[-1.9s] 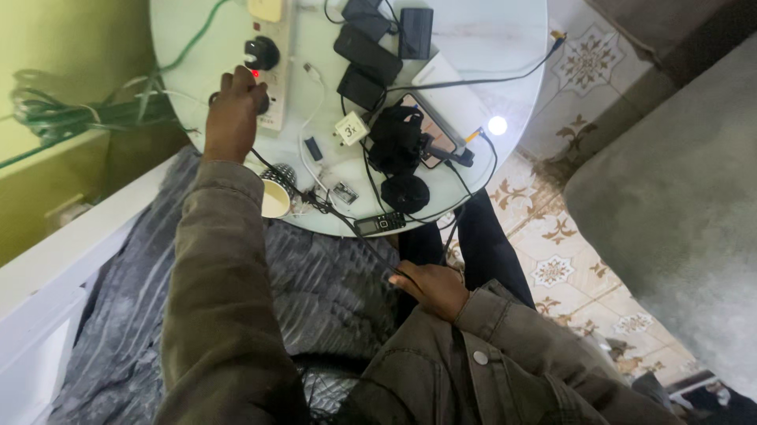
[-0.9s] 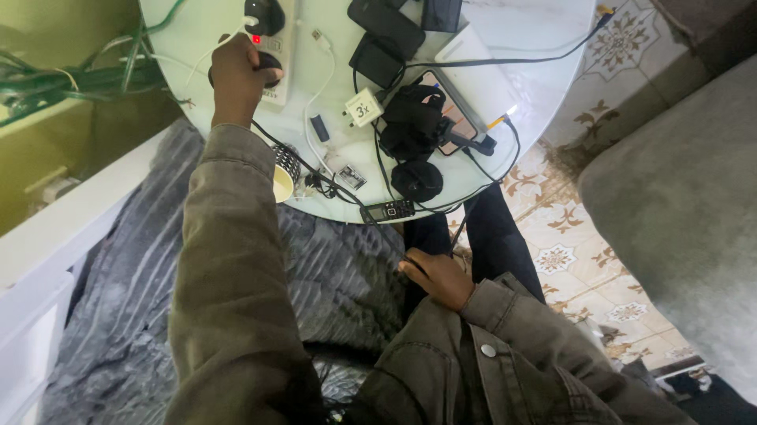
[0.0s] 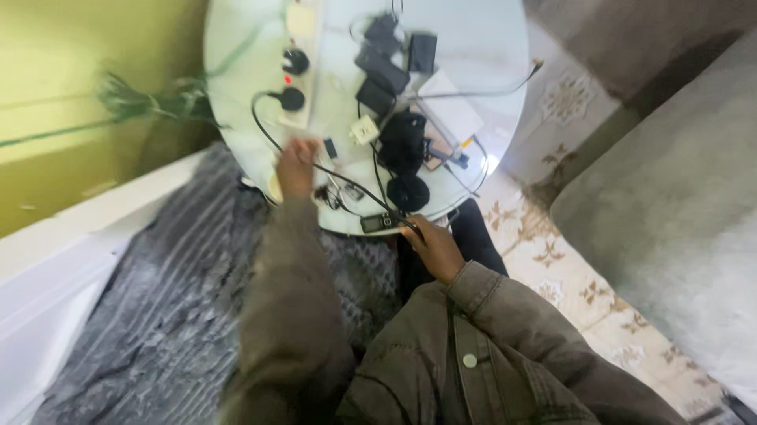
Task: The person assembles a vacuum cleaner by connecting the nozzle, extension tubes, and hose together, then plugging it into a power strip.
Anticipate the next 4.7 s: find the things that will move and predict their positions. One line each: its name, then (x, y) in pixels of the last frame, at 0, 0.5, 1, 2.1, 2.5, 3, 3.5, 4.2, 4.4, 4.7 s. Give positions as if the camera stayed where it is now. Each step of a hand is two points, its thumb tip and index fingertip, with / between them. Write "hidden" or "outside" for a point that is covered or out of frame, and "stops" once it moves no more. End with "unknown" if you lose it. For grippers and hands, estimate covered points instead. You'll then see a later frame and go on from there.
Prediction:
black power cord with plug: (412, 227) outside stops
left hand: (308, 143)/(310, 149) (356, 293)/(348, 310) outside outside outside outside outside outside outside outside
right hand: (406, 233)/(404, 225) (506, 258)/(502, 242) (580, 293)/(566, 273) outside outside outside outside outside outside outside

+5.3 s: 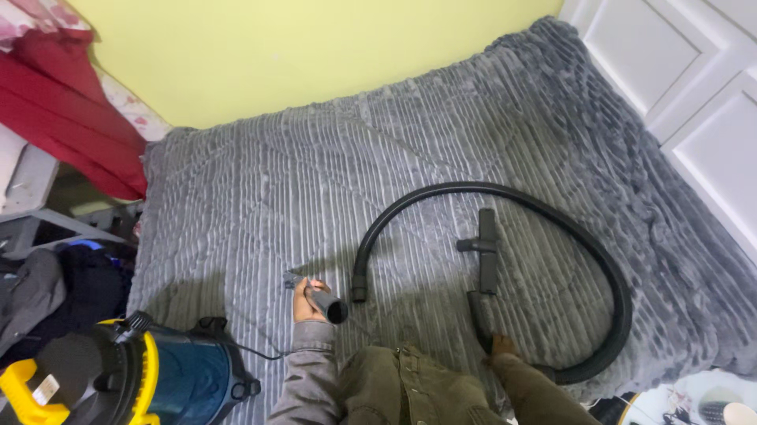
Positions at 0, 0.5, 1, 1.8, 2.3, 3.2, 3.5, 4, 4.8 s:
silver metal extension tube: (319, 300) (306, 292) (301, 283) (251, 257) (226, 248) (173, 199) (236, 215) (302, 286) (390, 268)
black flexible vacuum hose: (535, 204) (525, 215) (477, 236) outside (249, 407) hidden (272, 366) (446, 253) (489, 331)
left hand: (304, 273)/(309, 279) (290, 276)/(295, 283) (297, 272)/(303, 272) (271, 263)/(274, 268) (286, 266)/(244, 259) (252, 251)/(242, 227) (308, 253)/(306, 236) (209, 282)/(237, 255) (371, 265)/(377, 236)
right hand: (475, 352)/(491, 326) (470, 371)/(476, 335) (453, 334)/(455, 308) (431, 410)/(395, 350) (460, 391)/(453, 366) (409, 391)/(413, 384) (453, 381)/(448, 358) (577, 389)/(563, 369) (400, 324)/(401, 309)

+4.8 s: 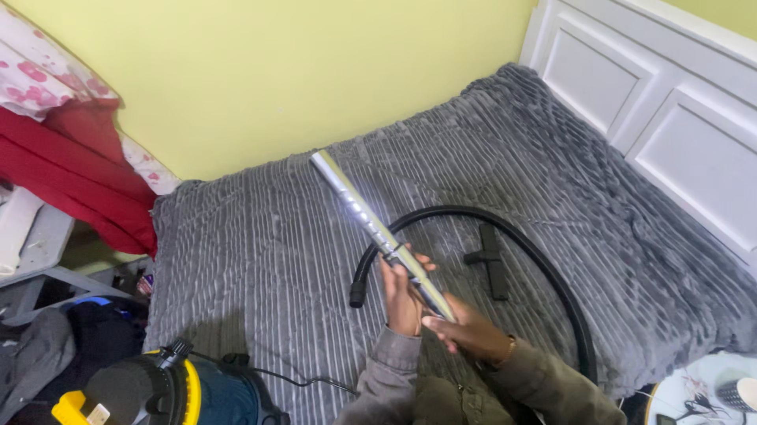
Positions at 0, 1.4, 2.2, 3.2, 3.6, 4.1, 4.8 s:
silver metal extension tube: (414, 269) (431, 292) (506, 289) (527, 293) (520, 300) (471, 314) (439, 318)
black flexible vacuum hose: (526, 242) (499, 228) (546, 266) (533, 261) (519, 241) (491, 228) (477, 222)
black floor nozzle: (491, 259) (491, 259) (491, 259) (484, 279) (442, 282) (334, 347) (319, 326)
left hand: (400, 264)/(400, 242) (406, 273)/(409, 252) (455, 278)/(461, 272) (511, 315)/(482, 310) (458, 324)/(439, 318) (361, 364)/(354, 370) (329, 332)/(349, 328)
right hand: (429, 319)/(427, 309) (360, 221)/(363, 232) (502, 323)/(521, 311) (525, 324)/(539, 333) (523, 332)/(536, 330) (478, 345)/(491, 344) (450, 352)/(468, 343)

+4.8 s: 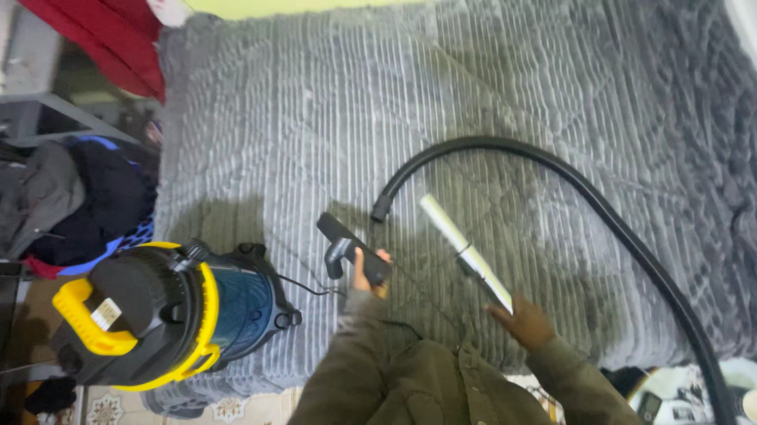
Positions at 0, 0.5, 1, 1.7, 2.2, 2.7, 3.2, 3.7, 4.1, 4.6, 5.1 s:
silver metal extension tube: (480, 267) (439, 200) (472, 166) (500, 189) (455, 277) (454, 273) (448, 286) (452, 279) (453, 276) (458, 276) (471, 285)
black flexible vacuum hose: (568, 174) (593, 182) (604, 186) (615, 187) (612, 177) (635, 191) (631, 192) (631, 189) (632, 188) (615, 175) (619, 176)
black floor nozzle: (350, 247) (360, 221) (413, 222) (364, 204) (327, 172) (339, 161) (317, 178) (341, 180) (347, 186) (345, 185) (339, 196)
left hand: (356, 248)/(377, 247) (391, 232)/(392, 213) (426, 272)/(406, 249) (363, 215)/(364, 218) (331, 184)/(336, 188) (352, 179)/(357, 181) (342, 188)/(344, 198) (372, 183)/(373, 187) (333, 195)/(373, 188) (316, 210)/(314, 189) (332, 174)/(325, 169)
right hand: (486, 307)/(503, 298) (435, 252)/(442, 236) (457, 215)/(465, 203) (490, 241)/(497, 238) (488, 314)/(485, 301) (470, 308)/(484, 306) (467, 309)/(481, 326) (456, 309)/(468, 310) (465, 309)/(469, 311) (472, 307)/(471, 307) (486, 316)/(491, 321)

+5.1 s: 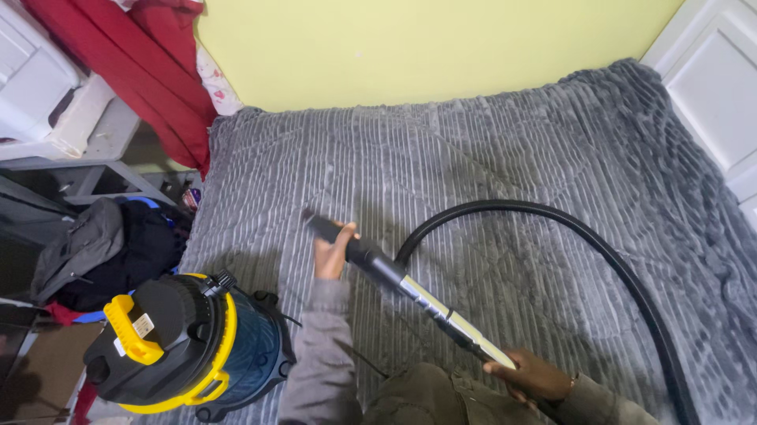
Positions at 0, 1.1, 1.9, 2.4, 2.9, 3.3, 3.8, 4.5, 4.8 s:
silver metal extension tube: (473, 336) (465, 321) (462, 321) (484, 280) (507, 344) (569, 320) (734, 249) (585, 321) (571, 320)
black flexible vacuum hose: (591, 237) (589, 242) (607, 244) (591, 233) (624, 271) (628, 262) (432, 152) (379, 58) (424, 59)
black floor nozzle: (357, 249) (354, 228) (370, 233) (423, 187) (429, 247) (510, 215) outside (728, 358) (717, 361)
left hand: (353, 230)/(347, 227) (300, 253)/(284, 240) (337, 228)/(350, 229) (372, 276)/(361, 276) (419, 316)/(392, 304) (436, 325)/(427, 327) (302, 280)/(286, 275) (353, 293)/(345, 283) (369, 306)/(356, 295)
right hand: (488, 366)/(495, 376) (480, 349)/(490, 362) (474, 345)/(481, 351) (494, 322)/(502, 309) (526, 374)/(527, 359) (572, 353)/(585, 349) (732, 229)/(741, 220) (531, 290)/(533, 292) (482, 280)/(471, 275)

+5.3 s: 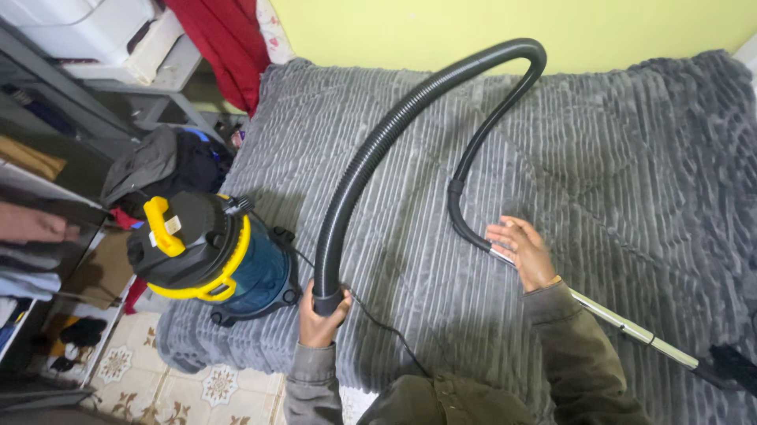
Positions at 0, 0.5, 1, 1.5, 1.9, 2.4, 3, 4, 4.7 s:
black flexible vacuum hose: (497, 54) (537, 119) (471, 129) (528, 102) (546, 68) (587, 190) (555, 220) (551, 198) (549, 219)
blue and yellow vacuum canister: (213, 256) (213, 256) (213, 256) (213, 256) (236, 263) (216, 246) (282, 230) (281, 235) (265, 235)
left hand: (350, 299)/(339, 287) (373, 324)/(353, 299) (326, 339)/(301, 311) (264, 307)/(241, 296) (207, 247)/(199, 239) (235, 223)/(233, 228) (305, 199)/(293, 198) (272, 229)/(284, 187) (240, 201)/(254, 182)
right hand: (512, 225)/(500, 220) (409, 295)/(397, 275) (361, 298)/(365, 287) (373, 277)/(375, 267) (412, 256)/(426, 254) (407, 360)/(424, 357) (385, 355)/(384, 350) (404, 325)/(399, 325) (355, 295)/(356, 297)

